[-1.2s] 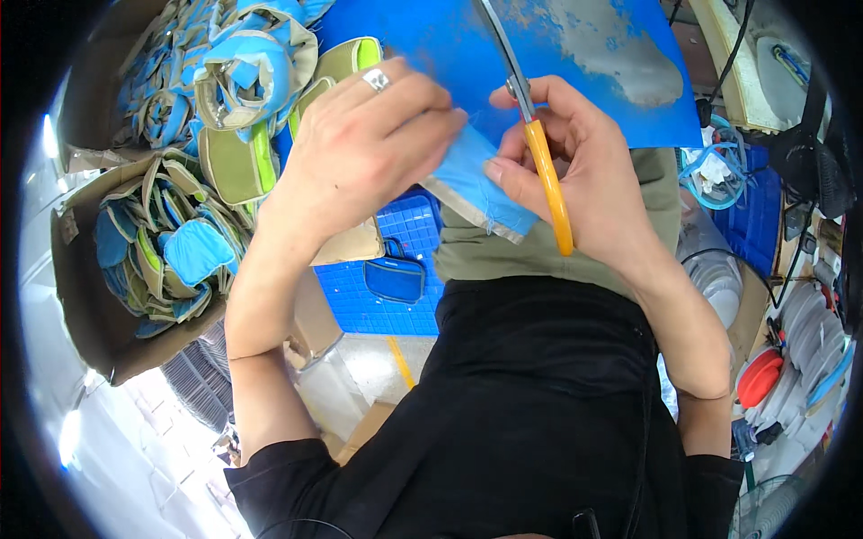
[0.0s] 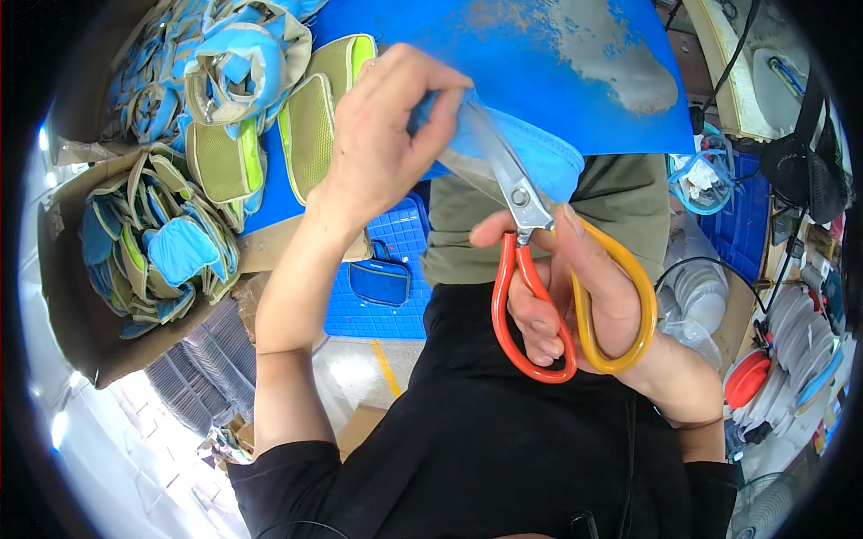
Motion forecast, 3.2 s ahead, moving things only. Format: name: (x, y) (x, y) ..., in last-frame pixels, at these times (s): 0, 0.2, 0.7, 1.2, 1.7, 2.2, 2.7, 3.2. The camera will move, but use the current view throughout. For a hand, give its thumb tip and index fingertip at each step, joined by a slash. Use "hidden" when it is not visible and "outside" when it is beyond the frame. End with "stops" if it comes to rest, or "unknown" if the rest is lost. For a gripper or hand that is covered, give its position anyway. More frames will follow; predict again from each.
scissors with red and yellow handles: (520, 198) (521, 197) (517, 189) (515, 190) (523, 184) (560, 176) (506, 199) (498, 188)
light blue fabric pouch with grey trim: (499, 148) (499, 147) (508, 141) (507, 139) (507, 133) (501, 131) (506, 137) (506, 137)
left hand: (449, 98)/(459, 85) (450, 97)/(460, 83) (448, 91)/(453, 78) (448, 85)/(451, 71) (456, 88)/(455, 58) (459, 95)/(460, 79) (441, 81)/(437, 79) (441, 81)/(437, 79)
right hand: (565, 196)/(475, 240) (566, 197)/(478, 239) (560, 197)/(484, 242) (556, 194)/(478, 238) (559, 193)/(489, 229) (583, 205)/(509, 198) (541, 210)/(468, 246) (536, 195)/(462, 233)

